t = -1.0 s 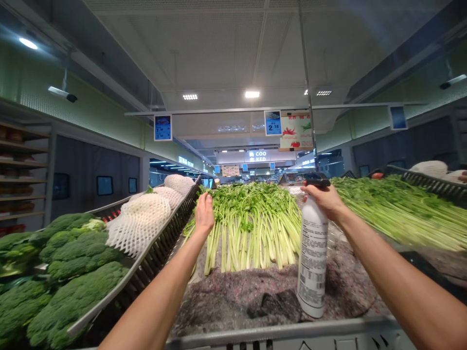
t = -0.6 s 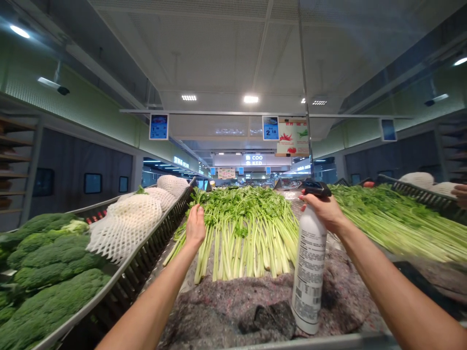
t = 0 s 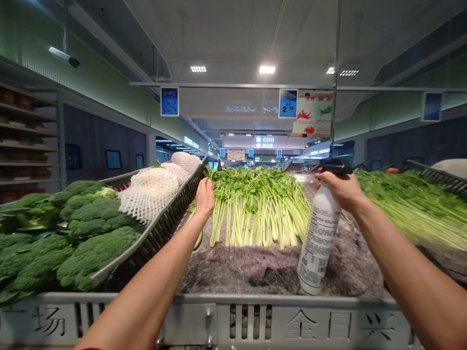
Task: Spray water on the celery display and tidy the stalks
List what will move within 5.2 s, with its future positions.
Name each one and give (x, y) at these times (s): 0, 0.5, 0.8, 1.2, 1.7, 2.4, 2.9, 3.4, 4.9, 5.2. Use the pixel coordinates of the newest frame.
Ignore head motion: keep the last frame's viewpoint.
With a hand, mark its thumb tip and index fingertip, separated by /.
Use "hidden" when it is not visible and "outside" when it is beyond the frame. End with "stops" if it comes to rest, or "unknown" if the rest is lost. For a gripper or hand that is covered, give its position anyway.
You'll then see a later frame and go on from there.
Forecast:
white spray bottle with black trigger: (320, 231) (313, 232) (293, 224) (280, 226) (272, 225) (284, 224) (313, 231) (325, 233) (264, 225) (260, 225)
left hand: (208, 181)/(209, 178) (212, 181)/(211, 177) (208, 180)/(208, 177) (204, 181)/(204, 178) (203, 181)/(202, 178) (213, 178)/(212, 175) (216, 180)/(216, 177) (224, 180)/(223, 177) (205, 180)/(204, 177) (204, 180)/(203, 177)
right hand: (316, 175)/(319, 172) (304, 173)/(306, 170) (285, 167)/(287, 164) (269, 171)/(267, 169) (258, 178)/(253, 173) (280, 171)/(281, 168) (304, 172)/(306, 169) (325, 175)/(328, 171) (260, 170)/(260, 166) (253, 173)/(250, 168)

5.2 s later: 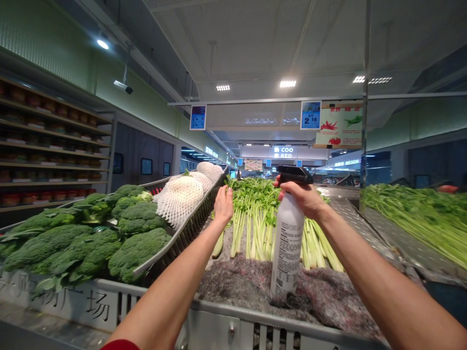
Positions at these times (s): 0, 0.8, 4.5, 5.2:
white spray bottle with black trigger: (287, 239) (303, 240) hidden (444, 255)
gray mottled felt cloth: (271, 297) (271, 297) (277, 274) (317, 298)
left hand: (229, 189)/(228, 186) (227, 187)/(226, 185) (376, 325)/(372, 296) (344, 290)/(343, 269)
right hand: (281, 185)/(277, 180) (298, 183)/(295, 177) unknown

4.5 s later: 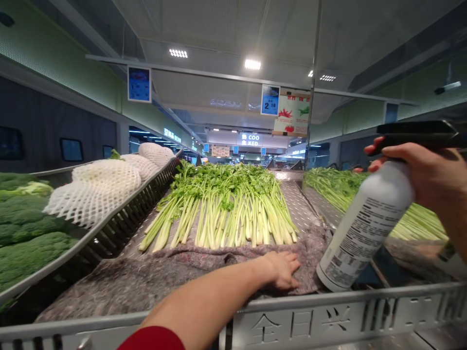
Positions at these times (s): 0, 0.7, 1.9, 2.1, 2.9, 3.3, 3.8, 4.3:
white spray bottle with black trigger: hidden (346, 223) (265, 229) (262, 229) (248, 230) (263, 228) (283, 229) (293, 235)
gray mottled felt cloth: (215, 264) (246, 281) (212, 281) stops
left hand: (300, 286)/(301, 261) (279, 264)/(281, 244) (156, 200)/(161, 193) (155, 199)/(159, 192) (159, 203)/(163, 194) stops

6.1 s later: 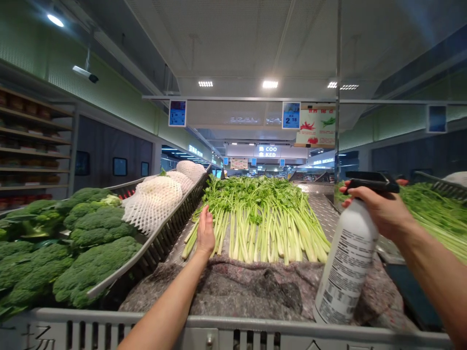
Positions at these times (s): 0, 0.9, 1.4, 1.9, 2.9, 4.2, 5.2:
white spray bottle with black trigger: (348, 255) (329, 245) (321, 246) (321, 246) (310, 245) (314, 243) (350, 252)
right hand: (345, 190)/(345, 184) (325, 183)/(326, 178) (316, 186)/(316, 182) (315, 187)/(315, 182) (301, 183)/(297, 179) (315, 185)/(313, 179) (348, 190)/(350, 186)

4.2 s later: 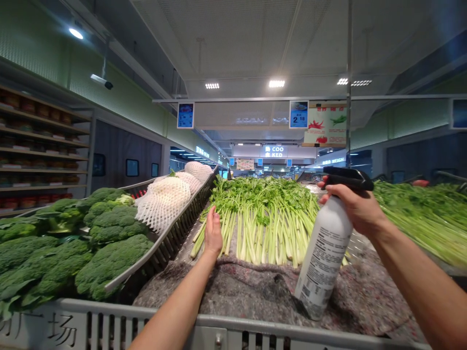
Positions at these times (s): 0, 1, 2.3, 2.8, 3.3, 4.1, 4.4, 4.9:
white spray bottle with black trigger: (325, 247) (365, 258) (249, 236) (226, 236) (200, 233) (190, 239) (195, 231) (224, 228)
left hand: (215, 214)/(214, 206) (220, 215)/(218, 207) (245, 186)/(253, 182) (216, 178)/(215, 178) (221, 175)/(217, 177) (207, 178)/(204, 179) (212, 164)/(207, 166) (244, 162)/(238, 164)
right hand: (327, 186)/(324, 180) (362, 191)/(364, 187) (237, 176)/(239, 176) (283, 221)/(283, 219) (318, 277)/(313, 280) (311, 270)/(308, 272) (312, 271)/(309, 273) (313, 273)/(310, 275)

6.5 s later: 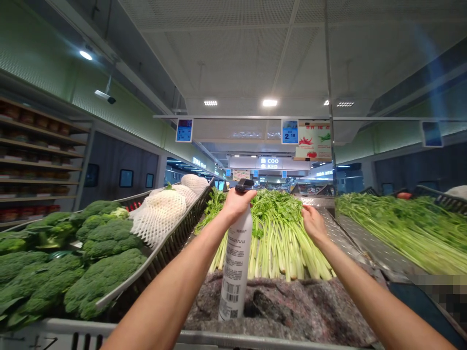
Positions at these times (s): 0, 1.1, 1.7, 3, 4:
white spray bottle with black trigger: (236, 255) (236, 249) (209, 244) (202, 247) (226, 242)
left hand: (257, 192)/(253, 194) (258, 191)/(257, 190) (227, 180)/(223, 184) (223, 179)/(218, 185) (245, 175)/(241, 179)
right hand: (303, 209)/(301, 205) (316, 240)/(316, 234) (314, 242)/(311, 239) (308, 246)/(306, 246) (305, 249)/(302, 249)

